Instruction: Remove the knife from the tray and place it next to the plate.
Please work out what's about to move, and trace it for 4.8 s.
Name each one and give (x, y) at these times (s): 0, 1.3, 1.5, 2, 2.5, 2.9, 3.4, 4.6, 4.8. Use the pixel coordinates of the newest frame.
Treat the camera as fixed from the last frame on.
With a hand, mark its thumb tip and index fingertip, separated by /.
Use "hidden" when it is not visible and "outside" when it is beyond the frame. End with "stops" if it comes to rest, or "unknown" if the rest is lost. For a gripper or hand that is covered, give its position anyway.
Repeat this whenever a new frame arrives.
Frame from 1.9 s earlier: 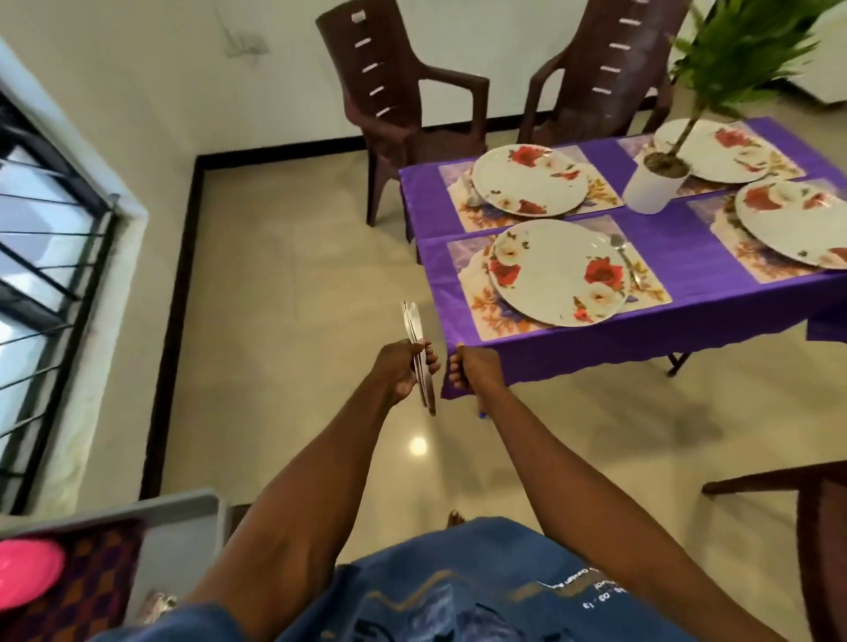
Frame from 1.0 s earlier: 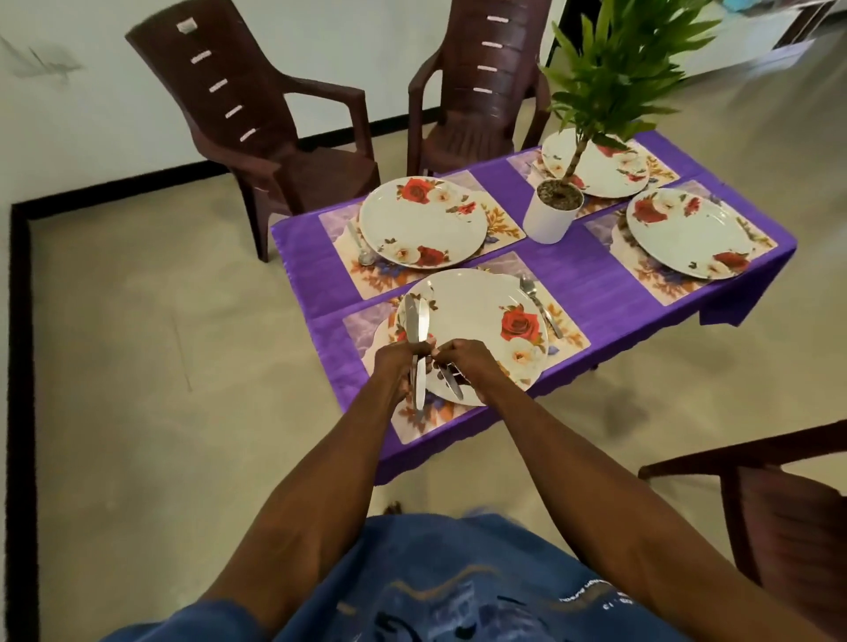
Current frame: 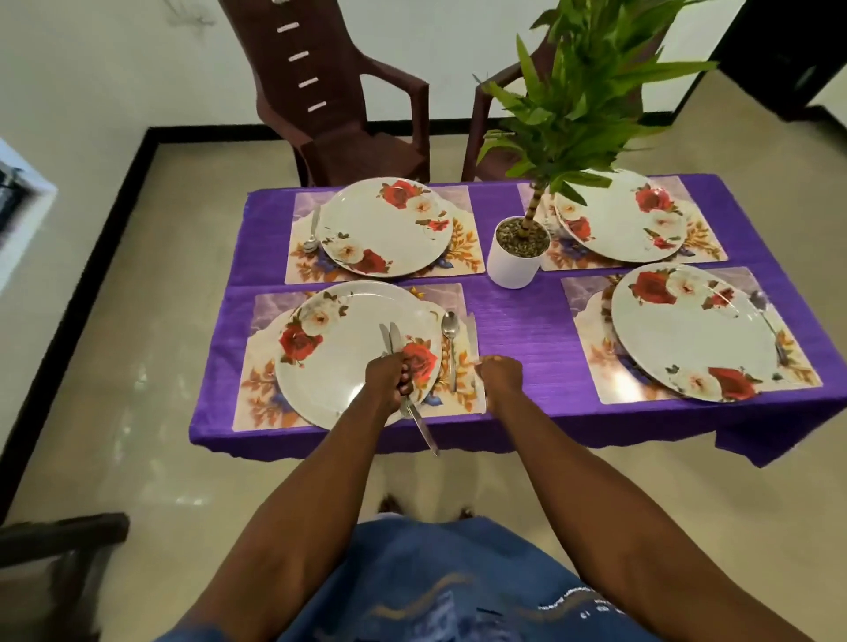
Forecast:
silver table knife: hidden hidden hidden hidden hidden hidden (729, 352) (767, 332) (760, 338)
silver table knife: (401, 372) (385, 370) (386, 371) (391, 370) (458, 364) (551, 366) (714, 357) (766, 311) (764, 329)
left hand: (414, 358)/(411, 366) (392, 358)/(397, 366) (392, 357)/(400, 367) (395, 353)/(403, 363) (466, 361)/(479, 360) (567, 362)/(575, 367) (727, 347)/(736, 357) (759, 297)/(775, 296) (761, 312)/(762, 311)
right hand: (478, 368)/(475, 367) (458, 353)/(471, 360) (452, 357)/(471, 357) (458, 352)/(472, 358) (492, 350)/(489, 363) (582, 345)/(572, 358) (759, 352)/(746, 349) (803, 316)/(796, 313) (804, 317)/(788, 319)

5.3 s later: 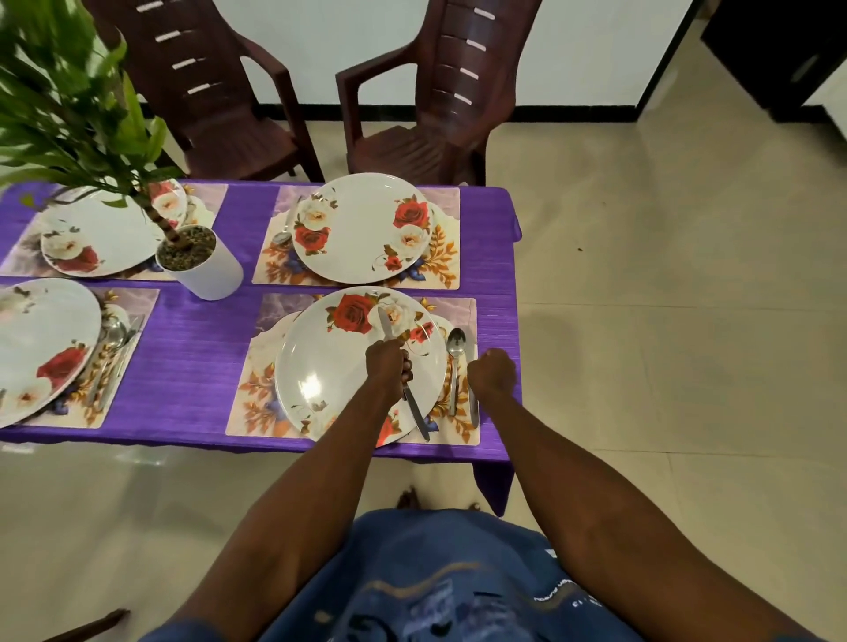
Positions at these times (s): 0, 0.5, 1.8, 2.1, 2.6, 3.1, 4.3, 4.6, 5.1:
silver table knife: hidden hidden hidden hidden (572, 141) (498, 107) (307, 188) (267, 216) (276, 211)
silver table knife: (402, 371) (398, 371) (625, 285) (616, 242) (551, 140) (495, 120) (357, 210) (320, 223) (303, 188)
left hand: (403, 348)/(407, 348) (396, 348)/(404, 347) (631, 256)/(633, 266) (606, 231)/(619, 226) (555, 137)/(561, 134) (486, 115)/(491, 107) (356, 208)/(356, 204) (319, 222)/(314, 221) (304, 187)/(298, 187)
right hand: (479, 365)/(481, 366) (476, 367)/(477, 373) (655, 284)/(647, 302) (635, 241)/(636, 254) (584, 145)/(578, 148) (510, 102)/(509, 106) (320, 170)/(323, 173) (276, 197)/(281, 196) (265, 198)/(273, 193)

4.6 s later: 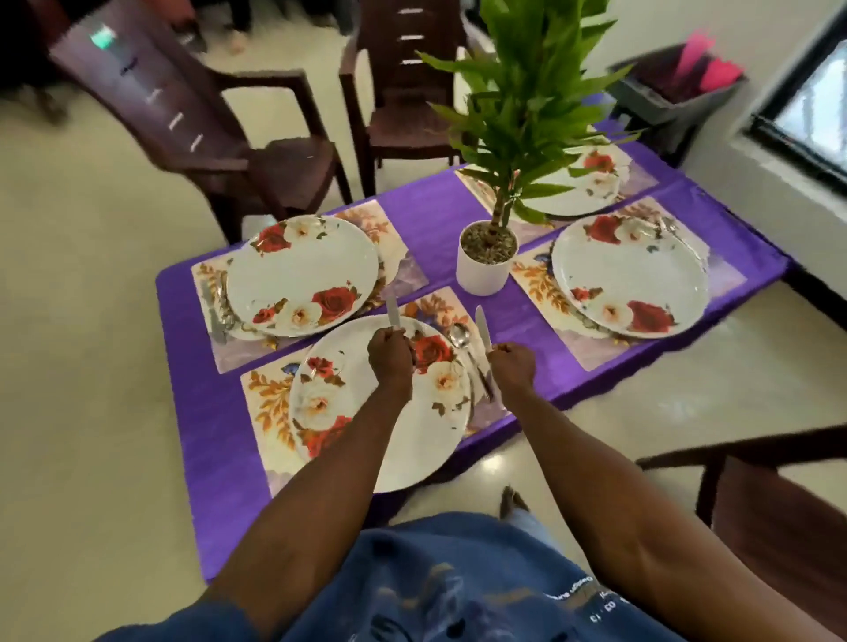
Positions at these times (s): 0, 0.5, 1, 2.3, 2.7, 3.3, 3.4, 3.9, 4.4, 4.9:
silver table knife: (490, 347) (498, 372) (488, 361) (488, 356) stops
silver table knife: (397, 335) (436, 355) (431, 370) (447, 390) (523, 371) (692, 316) (705, 308) (729, 252) (708, 238) (704, 239)
left hand: (398, 333)/(407, 336) (440, 358)/(451, 358) (431, 375)/(441, 370) (442, 379)/(443, 372) (518, 357)/(523, 359) (693, 303)/(701, 305) (704, 287)/(716, 299) (678, 237)/(681, 244) (660, 234)/(650, 240) (668, 240)/(667, 247)
right hand: (494, 365)/(489, 368) (512, 365)/(508, 373) (502, 346)/(498, 352) (505, 355)/(501, 359) (552, 360)/(546, 371) (699, 319)/(695, 325) (713, 307)/(708, 315) (740, 262)/(721, 258) (721, 240)/(712, 241) (720, 238)/(712, 241)

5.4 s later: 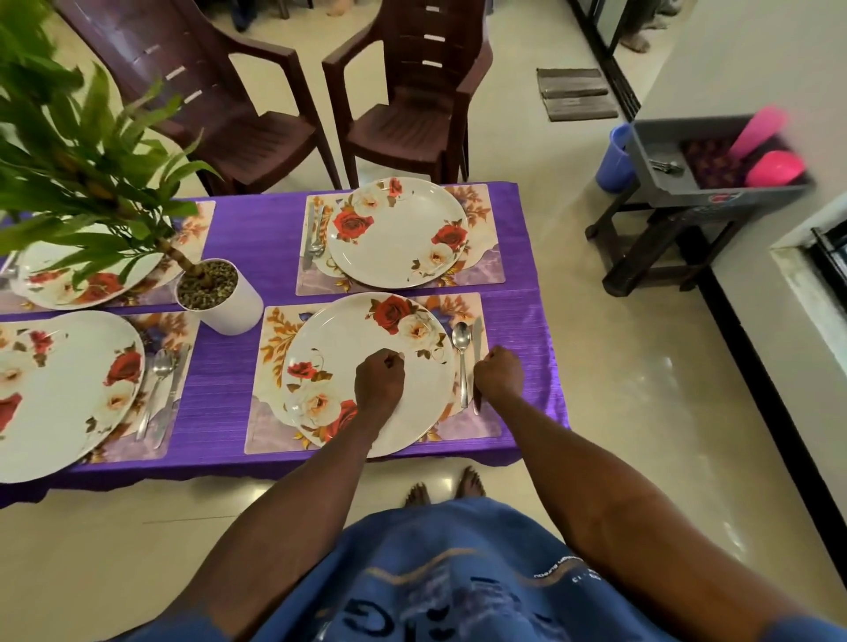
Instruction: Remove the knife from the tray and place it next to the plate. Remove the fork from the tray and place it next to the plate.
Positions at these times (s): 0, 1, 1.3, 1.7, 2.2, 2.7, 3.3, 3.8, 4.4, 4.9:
silver table knife: (478, 364) (490, 351) (494, 347) (494, 347) hidden hidden hidden hidden hidden hidden
silver fork: (664, 167) (664, 167) (664, 167) (664, 167) (664, 167) (664, 167) (668, 164) (655, 184) (670, 168) (737, 152)
left hand: (396, 355)/(399, 366) (515, 310)/(517, 323) (643, 320)/(640, 327) (681, 284)/(674, 292) (640, 188)/(633, 196) (649, 143)/(644, 149) (666, 145)/(663, 150) (660, 164)/(660, 165) (684, 150)/(680, 154) (749, 131)/(756, 126)
right hand: (488, 370)/(484, 365) (560, 321)/(557, 335) (699, 311)/(694, 321) (746, 284)/(742, 295) (709, 200)/(702, 207) (707, 149)/(703, 155) (709, 152)/(701, 156) (692, 165)/(685, 167) (716, 148)/(708, 149) (757, 144)/(747, 146)

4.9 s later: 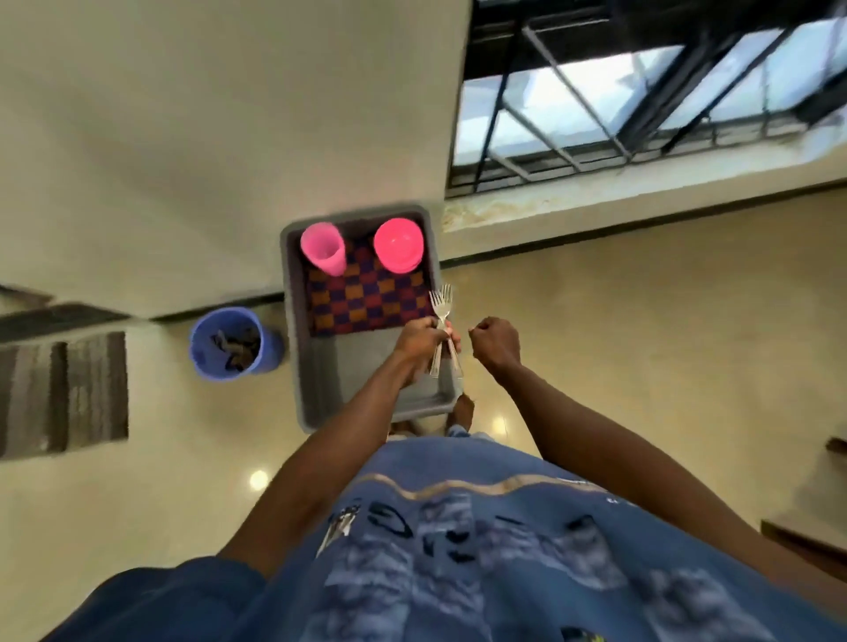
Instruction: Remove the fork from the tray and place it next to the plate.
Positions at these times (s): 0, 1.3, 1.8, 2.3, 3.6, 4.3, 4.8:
silver fork: hidden (606, 614) outside outside outside outside outside
silver fork: (441, 330) (612, 575) outside outside outside outside outside
left hand: (447, 335)/(451, 333) (611, 621)/(610, 623) outside outside outside outside outside
right hand: (476, 331)/(470, 339) outside/(572, 635) outside outside outside outside outside

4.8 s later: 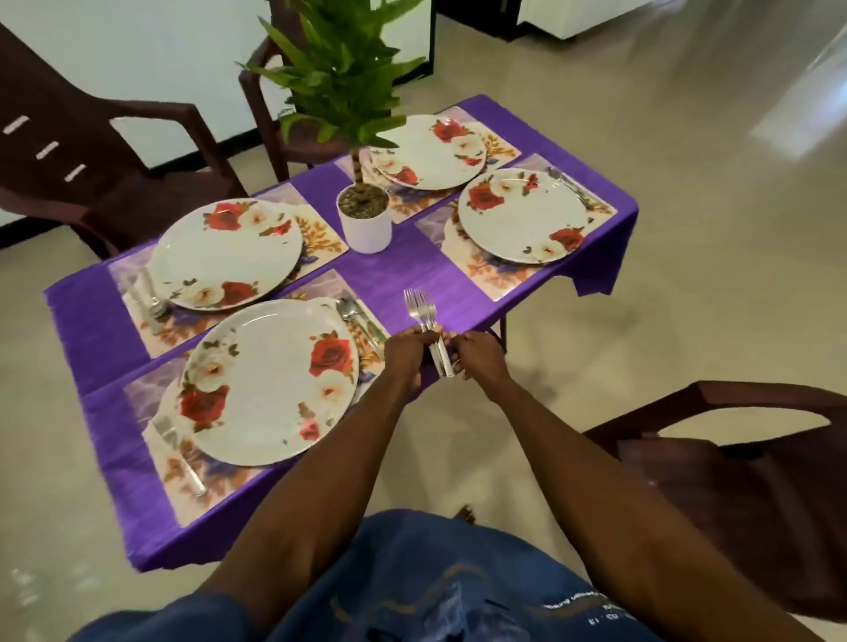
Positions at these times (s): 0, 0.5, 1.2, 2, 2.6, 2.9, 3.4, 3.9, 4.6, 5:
silver fork: hidden (461, 275) (465, 254) (468, 252) (469, 247) (469, 247) hidden hidden hidden hidden
silver fork: hidden hidden (439, 269) (441, 274) (525, 207) (571, 173) (666, 117) (611, 84) (478, 55) (446, 45)
silver fork: (426, 332) (453, 273) (436, 272) (438, 277) (520, 208) (564, 174) (661, 117) (603, 87) (483, 62) (460, 61)
left hand: (442, 341)/(443, 334) (471, 275)/(469, 275) (446, 268)/(446, 271) (446, 270)/(444, 273) (525, 210)/(531, 209) (575, 176)/(575, 179) (670, 116)/(668, 117) (613, 85)/(611, 89) (482, 62)/(483, 56) (460, 61)/(458, 58)
right hand: (453, 337)/(450, 356) (482, 297)/(479, 295) (491, 264)/(489, 261) (486, 264)/(486, 263) (550, 202)/(550, 217) (593, 167)/(602, 172) (678, 121)/(679, 126) (620, 86)/(620, 89) (487, 56)/(486, 57) (450, 44)/(452, 47)

